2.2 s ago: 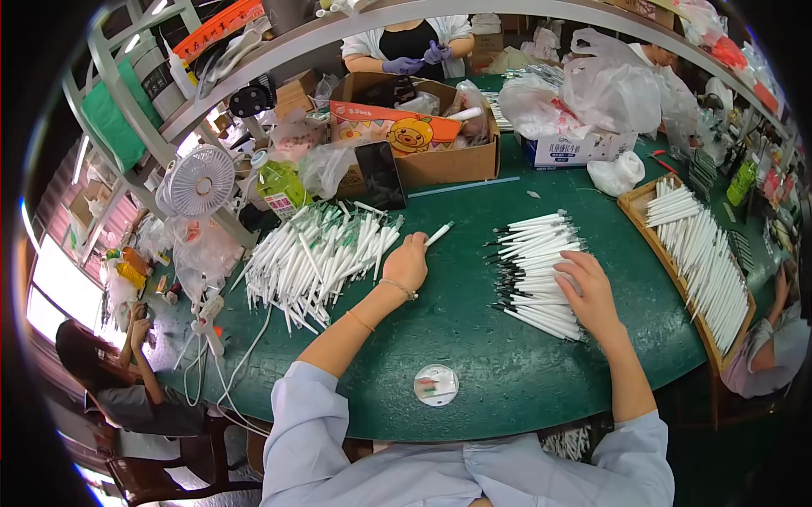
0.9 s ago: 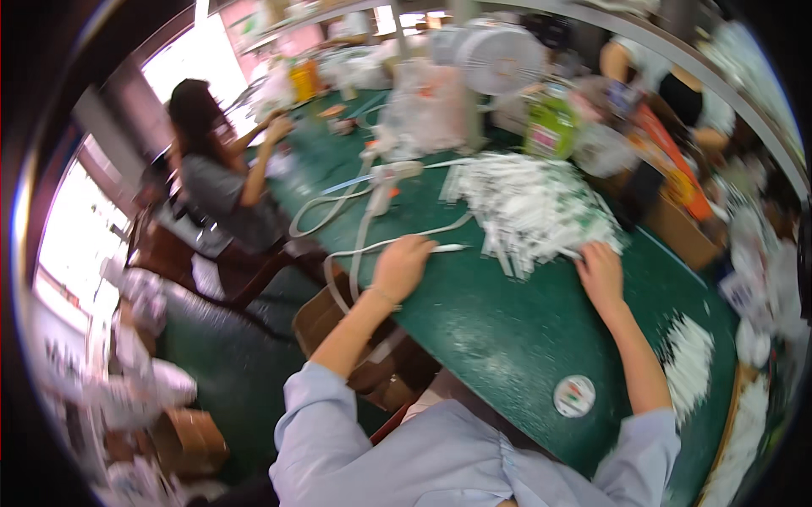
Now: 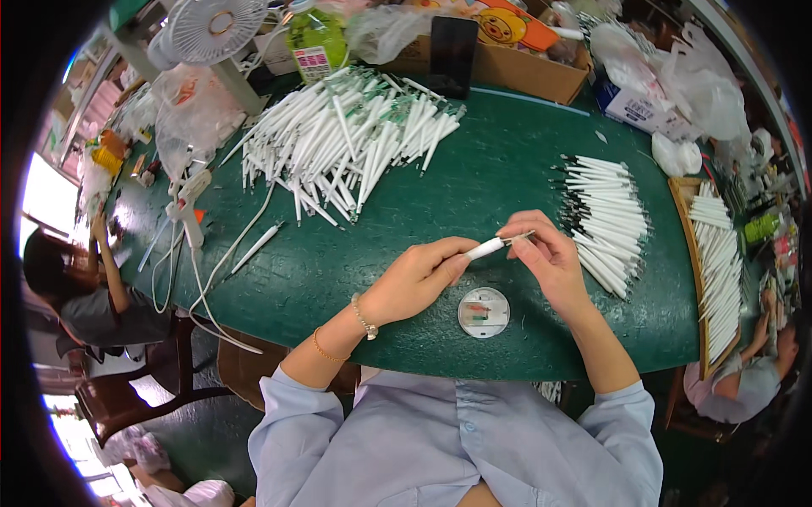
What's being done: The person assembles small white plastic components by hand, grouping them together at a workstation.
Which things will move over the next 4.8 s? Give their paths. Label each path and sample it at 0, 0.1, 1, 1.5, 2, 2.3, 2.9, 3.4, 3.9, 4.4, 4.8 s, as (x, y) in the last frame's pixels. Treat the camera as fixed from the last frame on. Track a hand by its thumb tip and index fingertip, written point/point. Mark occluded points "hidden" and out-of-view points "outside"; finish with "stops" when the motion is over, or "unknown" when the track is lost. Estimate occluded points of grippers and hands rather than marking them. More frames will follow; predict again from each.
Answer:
white pen with clear clip: (476, 253) (474, 258) (474, 269) (473, 277) (464, 286) (463, 292) (463, 292) (438, 257) (387, 238) (391, 238) (397, 233)
white pen with clear clip: (434, 143) (434, 143) (434, 143) (434, 143) (434, 143) (434, 143) (434, 143) (434, 143) (434, 143) (447, 155) (423, 246)
left hand: (466, 259)/(478, 250) (465, 263)/(478, 258) (468, 267)/(482, 277) (471, 275)/(484, 287) (472, 272)/(484, 291) (471, 274)/(486, 296) (472, 274)/(488, 296) (444, 234)/(467, 249) (404, 209)/(417, 203) (408, 208)/(422, 201) (418, 217)/(434, 200)
right hand: (519, 241)/(505, 228) (519, 240)/(506, 221) (515, 248)/(499, 232) (512, 254)/(494, 241) (510, 256)/(491, 246) (509, 258)/(491, 247) (508, 260)/(491, 251) (480, 192)/(467, 174) (449, 168)/(459, 179) (442, 159)/(451, 166) (436, 274)/(441, 264)

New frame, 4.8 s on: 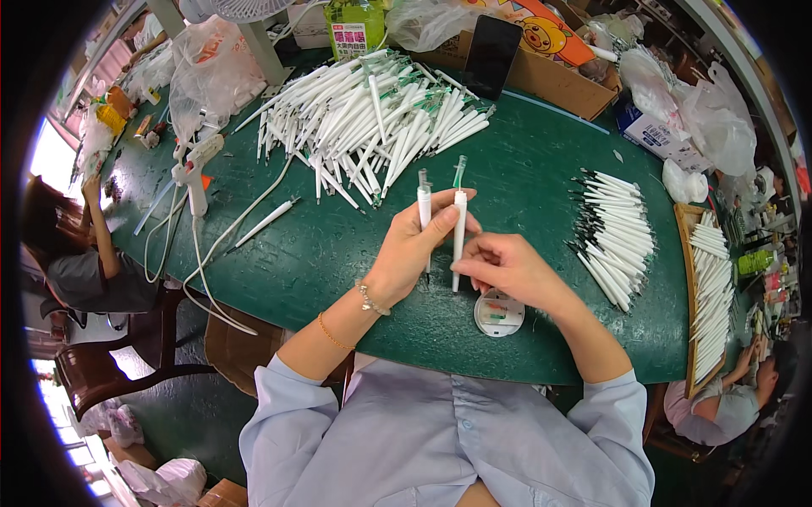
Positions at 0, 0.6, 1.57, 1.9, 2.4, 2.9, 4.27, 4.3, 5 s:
white pen with clear clip: (426, 222) (437, 236) (429, 223) (407, 221) (420, 225) (429, 227) (433, 236) stops
white pen with clear clip: (458, 237) (458, 256) (450, 243) (416, 227) (426, 227) (437, 234) (440, 243) stops
white pen with green clip: (462, 134) (462, 134) (462, 134) (460, 134) (494, 227) (459, 252) (462, 263) stops
left hand: (452, 208)/(465, 194) (470, 227)/(487, 240) (456, 209)/(479, 213) (423, 181)/(439, 180) (456, 211)/(464, 209) (462, 220)/(479, 213) (475, 242)/(481, 240) (475, 240)/(481, 238) (481, 254)/(479, 248)
right hand: (460, 267)/(463, 258) (498, 204)/(490, 187) (497, 184)/(471, 168) (468, 137)/(475, 134) (491, 215)/(499, 209) (507, 190)/(501, 182) (493, 211)/(492, 195) (494, 210)/(492, 195) (489, 217)/(488, 203)

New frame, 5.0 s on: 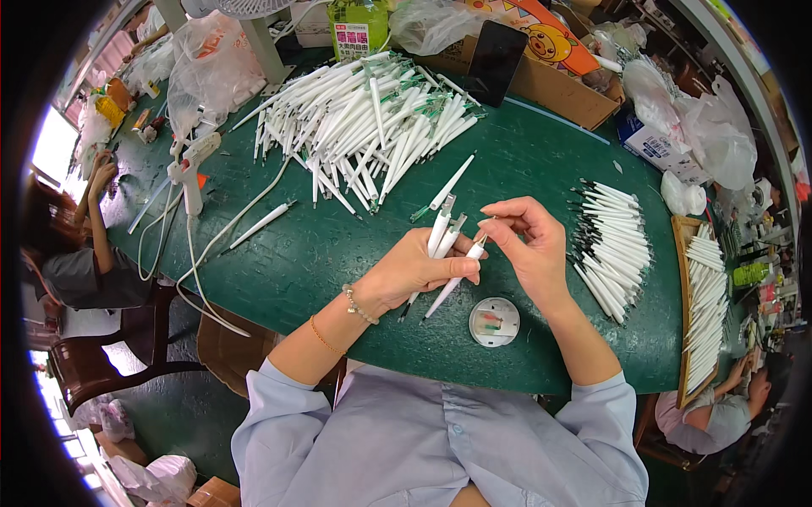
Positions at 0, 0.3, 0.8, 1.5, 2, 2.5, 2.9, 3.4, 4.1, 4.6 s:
white pen with green clip: (450, 185) (450, 185) (450, 185) (472, 191) (447, 232) (453, 258) (450, 254) (447, 253) (445, 251) (436, 243)
bunch of white pens: hidden hidden hidden (382, 222) (409, 230) (424, 241) (423, 239) (421, 240) (419, 238) (412, 231)
left hand: (479, 265)/(477, 257) (477, 261)/(476, 256) (475, 256)/(474, 249) (395, 179)/(404, 177) (446, 209)/(448, 205) (459, 227)/(466, 235) (460, 226)/(466, 224) (462, 232)/(466, 221) (461, 234)/(461, 210) (450, 219)/(456, 209)
right hand: (489, 227)/(488, 213) (489, 225)/(490, 213) (482, 230)/(480, 217) (482, 198)/(481, 186) (468, 209)/(473, 189) (475, 199)/(470, 178) (475, 199)/(471, 179) (476, 200)/(470, 179) (474, 206)/(468, 184) (488, 189)/(462, 174)

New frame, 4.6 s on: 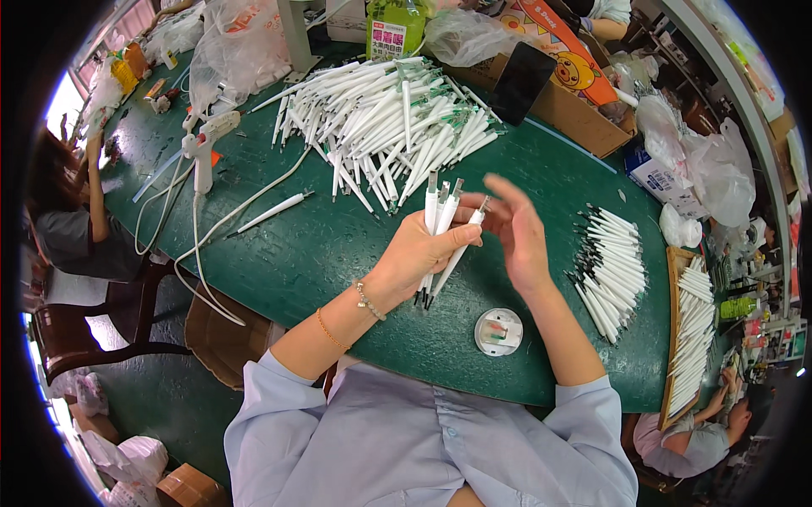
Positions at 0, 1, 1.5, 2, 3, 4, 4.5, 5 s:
bunch of white pens: (434, 236) (440, 244) (444, 252) (446, 254) (446, 255) (437, 238) (433, 240) (447, 250)
white pen with green clip: hidden (483, 256) (474, 268) (470, 269) (474, 270) hidden hidden hidden
white pen with green clip: hidden (508, 165) (508, 165) (508, 165) (508, 165) (515, 166) (476, 235) (479, 264)
left hand: (474, 229)/(477, 220) (479, 229)/(483, 227) (490, 245)/(488, 242) (492, 254)/(486, 246) (493, 251)/(495, 242) (456, 199)/(463, 206) (465, 213)/(464, 211) (487, 241)/(494, 237)
right hand: (513, 205)/(489, 187) (475, 267)/(484, 251) (510, 217)/(510, 197) (514, 218)/(511, 203) (514, 220)/(507, 207) (516, 175)/(523, 158) (471, 256)/(480, 231) (515, 211)/(507, 192)

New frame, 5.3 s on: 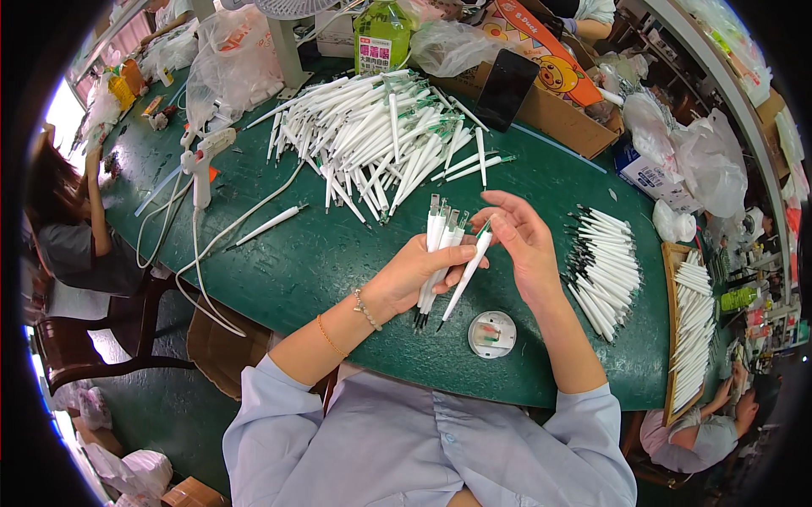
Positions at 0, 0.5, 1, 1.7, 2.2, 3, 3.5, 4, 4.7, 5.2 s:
bunch of white pens: (435, 259) (433, 260) (437, 263) (436, 261) (429, 247) (424, 249) (439, 265) (436, 262) (438, 264) (423, 245)
white pen with green clip: (467, 273) (461, 273) (465, 279) (463, 275) (443, 251) hidden hidden hidden hidden hidden
white pen with green clip: (481, 155) (481, 155) (481, 155) (481, 155) (487, 152) (459, 216) (488, 250) (469, 271) (470, 272) (442, 232)
left hand: (472, 247)/(482, 250) (474, 249)/(477, 244) (476, 257)/(482, 253) (472, 253)/(480, 248) (450, 216)/(459, 213) (455, 225)/(453, 220) (476, 263)/(475, 255) (473, 259)/(478, 254) (480, 270)/(477, 262) (444, 211)/(450, 207)
right hand: (496, 216)/(486, 210) (503, 218)/(501, 207) (494, 227)/(494, 217) (503, 228)/(488, 223) (486, 181)/(503, 185) (459, 259)/(464, 269) (530, 199)/(510, 188) (509, 230)/(507, 204) (502, 238)/(499, 218) (489, 168)/(492, 163)

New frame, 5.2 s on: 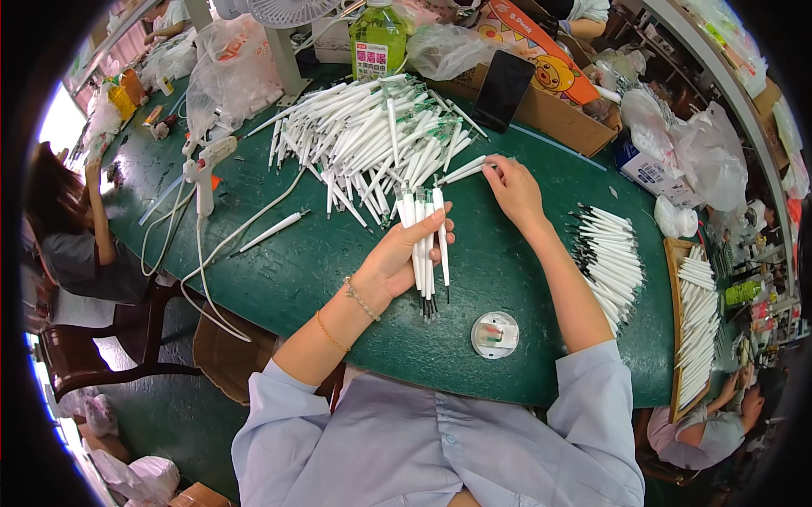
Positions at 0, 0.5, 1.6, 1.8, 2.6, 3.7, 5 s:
bunch of white pens: (424, 247) (427, 252) (424, 245) (434, 254) (434, 254) (435, 245) (391, 286)
white pen with green clip: (464, 169) (464, 169) (464, 169) (464, 169) (464, 169) (460, 171) (440, 306)
white pen with green clip: (473, 171) (510, 219) (454, 250) (464, 262) (465, 264) hidden hidden
left hand: (443, 213)/(450, 210) (452, 234)/(446, 230) (461, 236)/(455, 222) (470, 252)/(466, 238) (469, 247)/(469, 234) (445, 259)/(440, 231) (456, 262)/(482, 270)
right hand: (488, 169)/(490, 163) (498, 215)/(508, 212) (481, 227)/(479, 219) (482, 221)/(486, 196) (495, 215)/(487, 198) (482, 175)/(481, 168) (478, 248)/(465, 226)

